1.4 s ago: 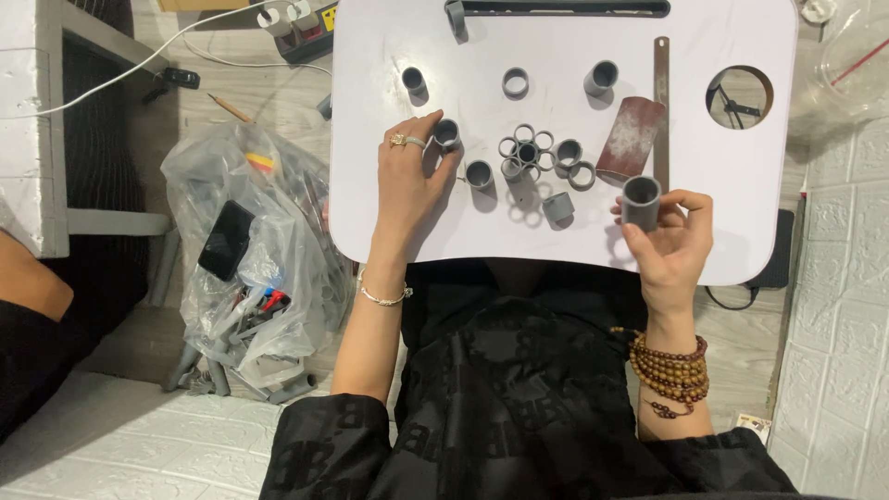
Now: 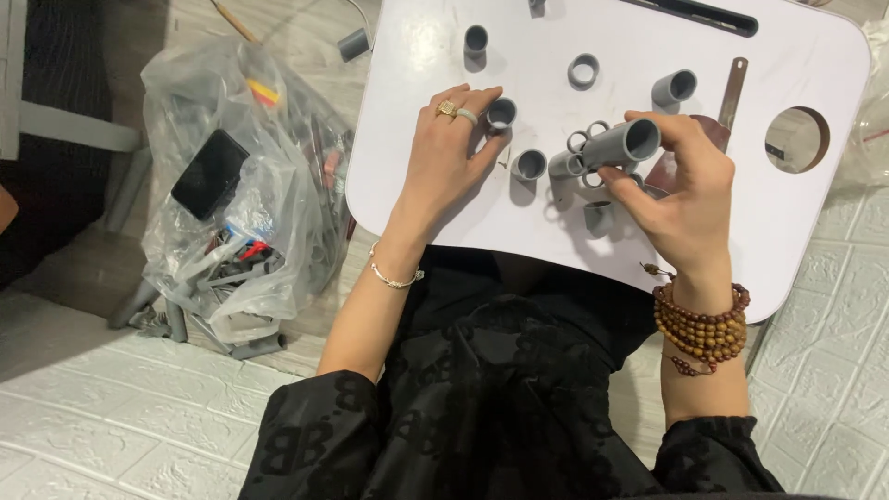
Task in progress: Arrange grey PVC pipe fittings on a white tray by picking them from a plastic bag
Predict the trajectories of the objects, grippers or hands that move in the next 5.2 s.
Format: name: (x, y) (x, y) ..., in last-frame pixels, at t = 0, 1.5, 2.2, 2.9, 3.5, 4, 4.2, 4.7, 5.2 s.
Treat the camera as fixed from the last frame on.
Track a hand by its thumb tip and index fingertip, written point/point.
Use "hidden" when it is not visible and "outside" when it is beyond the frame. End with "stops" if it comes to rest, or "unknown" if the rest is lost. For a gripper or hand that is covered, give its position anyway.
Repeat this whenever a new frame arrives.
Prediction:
long grey PVC pipe: (620, 144) (638, 140) stops
left hand: (506, 138)/(500, 92) (508, 137)/(504, 94) (467, 114)/(467, 74) (425, 120)/(407, 64) (445, 138)/(462, 93) (477, 133)/(493, 123) stops
right hand: (602, 174)/(626, 119) (631, 204)/(652, 171) (585, 217)/(609, 189) (591, 221)/(614, 189) (587, 227)/(610, 197) (585, 226)/(611, 198) (586, 226)/(610, 198) (590, 232)/(612, 203) (585, 230)/(610, 214)

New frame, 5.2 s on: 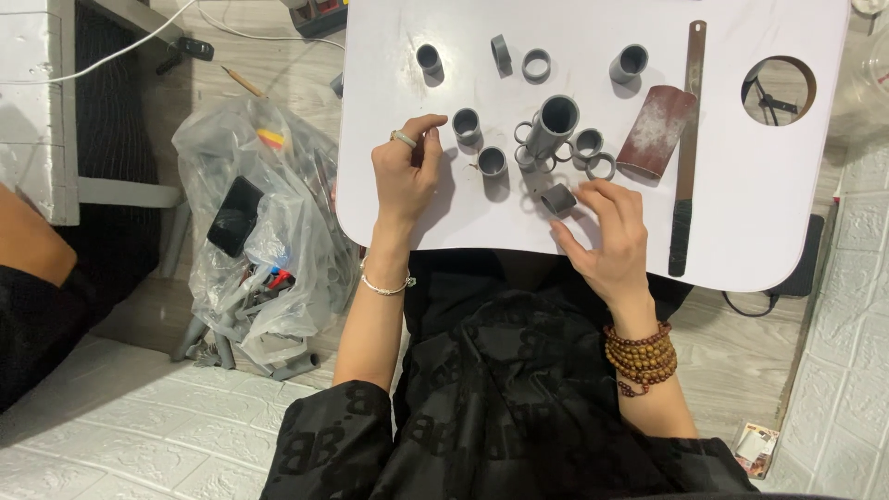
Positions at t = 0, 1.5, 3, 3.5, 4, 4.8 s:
short grey PVC sleeve: (558, 200) (546, 186) (557, 184) (575, 168) (572, 180) (560, 195)
left hand: (432, 130)/(447, 120) (412, 120)/(425, 109) (437, 116)/(450, 107) (438, 119)/(452, 109) stops
right hand: (552, 215)/(575, 196) (541, 203)/(544, 165) (557, 206)/(564, 205) (554, 192)/(582, 158) (562, 190)/(574, 169) (557, 234)/(557, 219)

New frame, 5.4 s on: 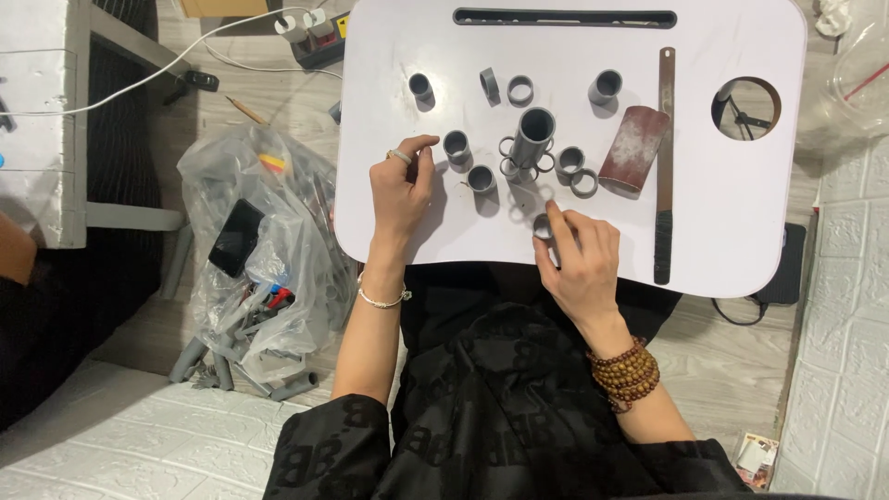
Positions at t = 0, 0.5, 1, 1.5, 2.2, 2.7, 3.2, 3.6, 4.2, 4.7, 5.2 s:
long grey PVC pipe: (532, 136) (532, 136) (532, 136) (532, 136) (532, 136) (532, 136) (532, 136) (532, 136) (532, 136) (515, 132) (518, 135)
short grey PVC sleeve: (545, 226) (528, 227) (532, 195) (576, 215) (548, 230) (534, 209) (549, 217) (534, 232) (534, 236) (540, 225) (536, 204)
left hand: (426, 149)/(439, 142) (424, 150)/(437, 142) (427, 150)/(440, 143) (426, 151)/(439, 143) (424, 151)/(437, 142) (425, 152)/(438, 143) (426, 153)/(439, 146) (425, 153)/(438, 144) (532, 154)/(516, 77) (530, 157)/(524, 99) (534, 158)/(528, 104)
right hand: (534, 232)/(545, 205) (531, 236)/(531, 214) (522, 252)/(526, 233) (548, 230)/(585, 204) (539, 248)/(556, 223) (540, 260)/(546, 242) (526, 249)/(550, 219) (529, 237)/(539, 235) (542, 246)/(551, 210) (547, 244)/(554, 211) (547, 240)/(554, 204)

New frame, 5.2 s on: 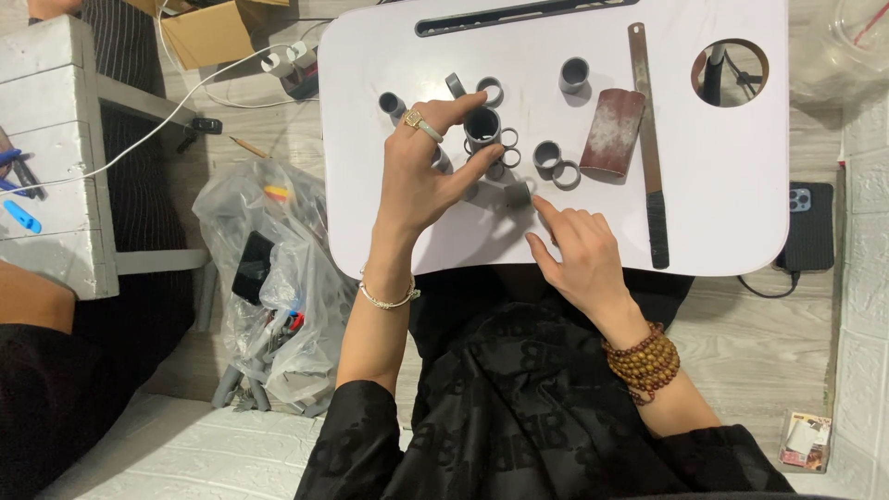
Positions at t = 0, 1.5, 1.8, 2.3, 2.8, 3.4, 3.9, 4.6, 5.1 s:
long grey PVC pipe: (482, 131) (482, 135) (457, 147) stops
short grey PVC sleeve: (517, 196) (518, 221) (520, 220) (529, 223) (456, 230) (435, 202) (432, 208) (427, 198) (424, 195)
medium grey PVC pipe: (451, 185) (451, 185) (451, 185) (451, 185) (451, 185) (445, 192) (516, 225) (490, 197) (501, 239)
left hand: (501, 153)/(485, 99) (503, 160)/(485, 101) (445, 147)/(423, 94) (415, 179)/(409, 152) (442, 201)/(427, 175) (422, 231)/(428, 213) (423, 216)/(438, 198) (426, 202)/(433, 189) (429, 204)/(426, 184)
right hand: (532, 231)/(534, 195) (525, 233)/(521, 206) (521, 238)/(518, 205) (521, 246)/(531, 238) (481, 252)/(477, 220) (439, 214)/(445, 176) (523, 237)/(513, 201) (525, 240)/(510, 221) (515, 246)/(507, 222)

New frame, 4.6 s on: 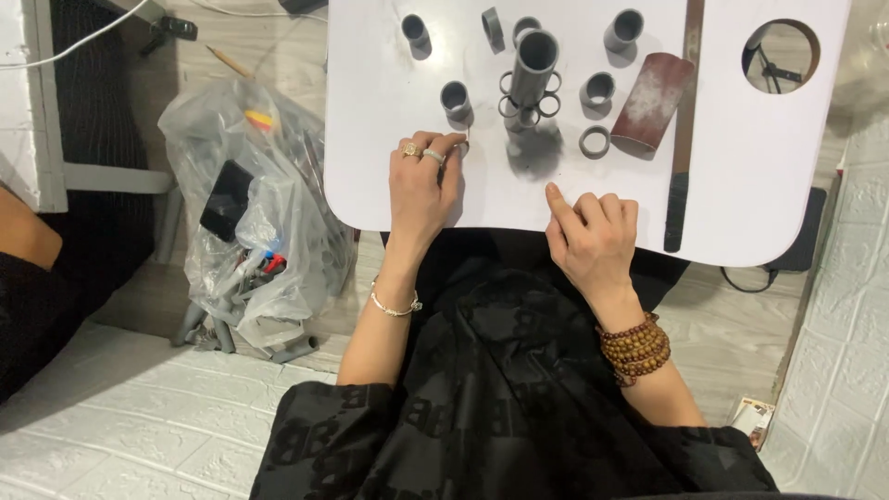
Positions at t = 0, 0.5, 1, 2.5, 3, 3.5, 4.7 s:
long grey PVC pipe: (533, 68) (533, 68) (533, 68) (533, 68) (533, 68) (533, 68) (552, 60)
flower-shaped cluster of PVC rings: (529, 96) (529, 96) (529, 96) (534, 137) (512, 64) (502, 74) (502, 74)
medium grey PVC pipe: (533, 150) (542, 196) (503, 157) (482, 176) stops
left hand: (458, 150)/(468, 136) (462, 152)/(461, 130) (463, 152)/(458, 129) (478, 161)/(467, 144) stops
right hand: (556, 204)/(544, 182) (546, 209)/(542, 181) (537, 209)/(540, 190) (526, 160)/(545, 128) (511, 94)/(543, 19) (533, 74)/(571, 11) (582, 84)/(593, 25)

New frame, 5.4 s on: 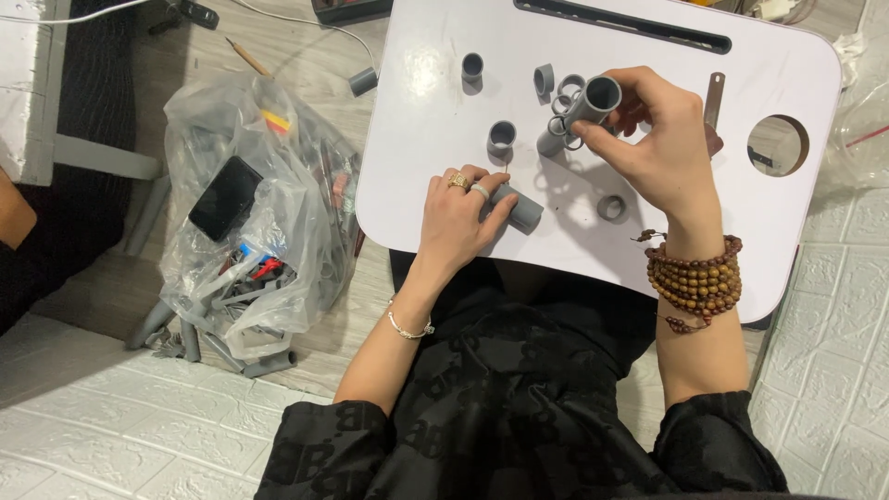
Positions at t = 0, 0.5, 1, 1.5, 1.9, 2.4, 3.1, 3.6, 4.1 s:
long grey PVC pipe: (592, 106) (593, 106) (622, 92) (632, 97) (604, 102) (601, 98) (596, 95) (597, 98) (592, 103)
left hand: (516, 197)/(504, 176) (516, 198)/(505, 178) (518, 198)/(507, 177) (517, 198)/(506, 178) (518, 199)/(507, 178) (517, 201)/(505, 178) (516, 200)/(505, 180) (516, 201)/(505, 180) (505, 222)/(516, 184)
right hand: (574, 128)/(590, 92) (576, 129)/(591, 90) (591, 110)/(621, 70) (597, 114)/(631, 73) (573, 124)/(596, 83) (567, 122)/(590, 77) (567, 117)/(593, 79) (572, 113)/(594, 84) (603, 124)/(656, 54)

